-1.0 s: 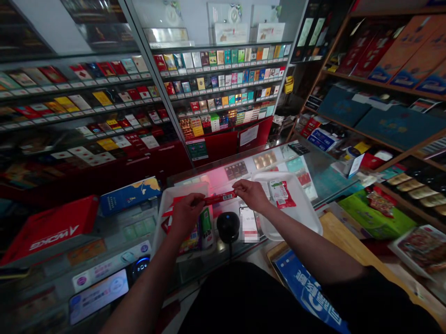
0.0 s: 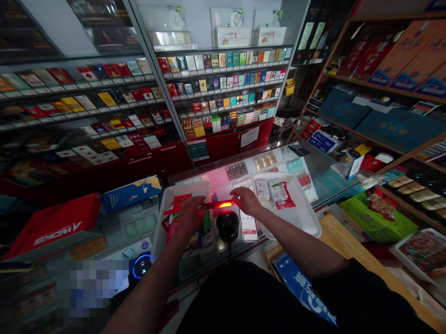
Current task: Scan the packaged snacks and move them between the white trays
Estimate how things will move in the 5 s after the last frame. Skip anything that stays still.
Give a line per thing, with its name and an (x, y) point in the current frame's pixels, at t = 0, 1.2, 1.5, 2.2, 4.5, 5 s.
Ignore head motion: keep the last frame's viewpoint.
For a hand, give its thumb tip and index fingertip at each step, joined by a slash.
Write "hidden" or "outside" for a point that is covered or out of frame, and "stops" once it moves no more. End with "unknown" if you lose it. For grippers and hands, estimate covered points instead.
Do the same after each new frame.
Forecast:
slim red snack stick packet: (220, 204) (229, 198) (246, 196) (281, 207) (281, 216) (281, 216)
left hand: (204, 206)/(205, 199) (214, 198)/(216, 193) (233, 193)/(236, 188) (272, 200)/(273, 202) (173, 219)/(173, 209) (171, 224)/(171, 211)
right hand: (236, 199)/(230, 196) (246, 194)/(241, 191) (263, 196)/(259, 193) (295, 205)/(291, 204) (182, 216)/(182, 217) unknown

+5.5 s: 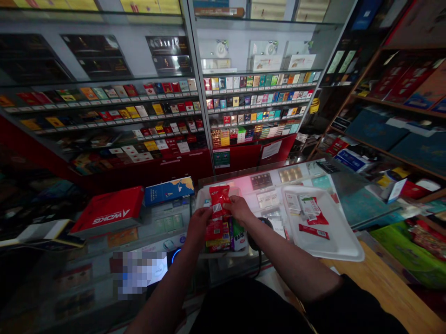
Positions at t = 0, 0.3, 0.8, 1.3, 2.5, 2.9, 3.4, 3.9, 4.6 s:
red snack pouch: (220, 201) (228, 196) (252, 192) (260, 195) (264, 194) (289, 193) (322, 215) (327, 230) (325, 231)
left hand: (213, 208)/(213, 211) (229, 198)/(226, 197) (251, 197)/(247, 192) (253, 199)/(249, 191) (257, 197)/(254, 188) (282, 196)/(281, 186) (314, 214)/(314, 207) (327, 231)/(324, 226) (321, 243)/(313, 229)
right hand: (222, 205)/(224, 205) (236, 204)/(236, 203) (264, 204)/(261, 200) (273, 204)/(267, 198) (278, 203)/(275, 198) (305, 203)/(303, 202) (338, 219)/(337, 223) (346, 230)/(346, 232) (318, 220)/(317, 219)

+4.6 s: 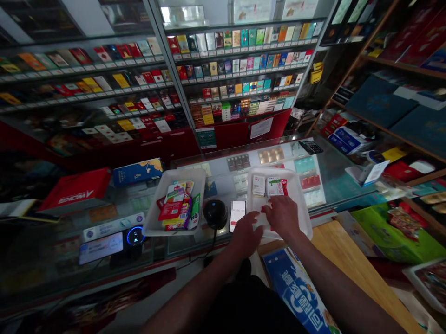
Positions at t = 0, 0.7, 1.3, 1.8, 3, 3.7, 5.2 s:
small green gum pack: (176, 193) (176, 193) (173, 195) (174, 192) (197, 179) (206, 184) (217, 190)
left hand: (261, 228)/(260, 214) (177, 225)/(177, 218) (161, 204)/(164, 197) (161, 200)/(163, 192) (184, 201)/(187, 186) (196, 201)/(193, 183) (214, 222)/(205, 189)
right hand: (268, 205)/(269, 204) (195, 210)/(193, 206) (178, 198)/(177, 194) (177, 194)/(175, 190) (201, 181)/(200, 174) (211, 189)/(212, 181) (217, 201)/(226, 188)

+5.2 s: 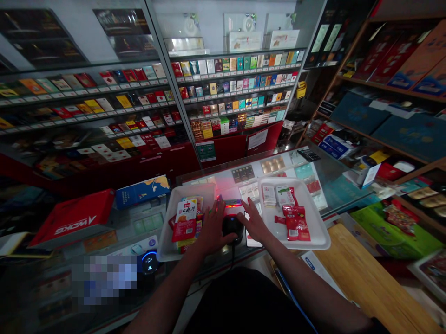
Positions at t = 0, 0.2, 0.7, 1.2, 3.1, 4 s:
small green gum pack: (233, 203) (234, 205) (234, 205) (234, 206) (286, 219) hidden

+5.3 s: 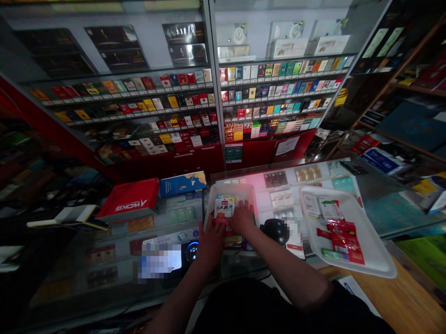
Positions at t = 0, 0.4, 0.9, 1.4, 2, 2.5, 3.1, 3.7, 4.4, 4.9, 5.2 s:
white and red snack pouch: (224, 210) (221, 210) (224, 214) (235, 201) (264, 200) (273, 202) (286, 195) (331, 213) (340, 230) (335, 233) (335, 233)
left hand: (218, 238)/(227, 224) (216, 239)/(226, 226) (211, 235)/(218, 219) (224, 216)/(220, 202) (255, 207)/(251, 212) (263, 205)/(261, 209) (275, 198)/(273, 201) (319, 214)/(317, 217) (332, 234)/(327, 230) (309, 229)/(307, 221) (267, 224)/(264, 218)
right hand: (227, 217)/(236, 203) (230, 212)/(232, 211) (234, 211)/(233, 211) (248, 201)/(246, 204) (281, 200)/(280, 203) (289, 206)/(288, 208) (302, 198)/(300, 201) (349, 213)/(342, 213) (350, 226)/(347, 229) (320, 211)/(317, 209) (294, 210)/(292, 205)

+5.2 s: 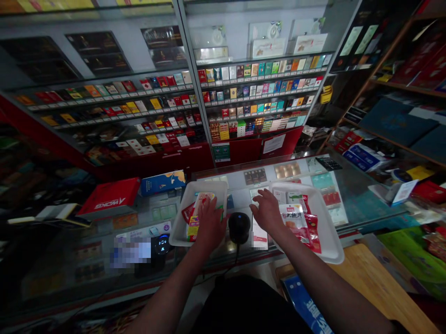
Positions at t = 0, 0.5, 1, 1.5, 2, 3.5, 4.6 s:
yellow and pink snack packet: (195, 227) (195, 227) (196, 225) (197, 222) (198, 220) (235, 196) (254, 195)
left hand: (225, 218)/(224, 213) (188, 231)/(193, 211) (189, 233)/(194, 212) (190, 235)/(196, 213) (186, 227)/(192, 223) (222, 198)/(224, 199) (240, 196)/(242, 196)
right hand: (252, 205)/(252, 200) (208, 231)/(208, 214) (200, 239)/(198, 208) (203, 237)/(202, 210) (207, 221)/(206, 218) (247, 199)/(246, 200) (266, 196)/(265, 197)

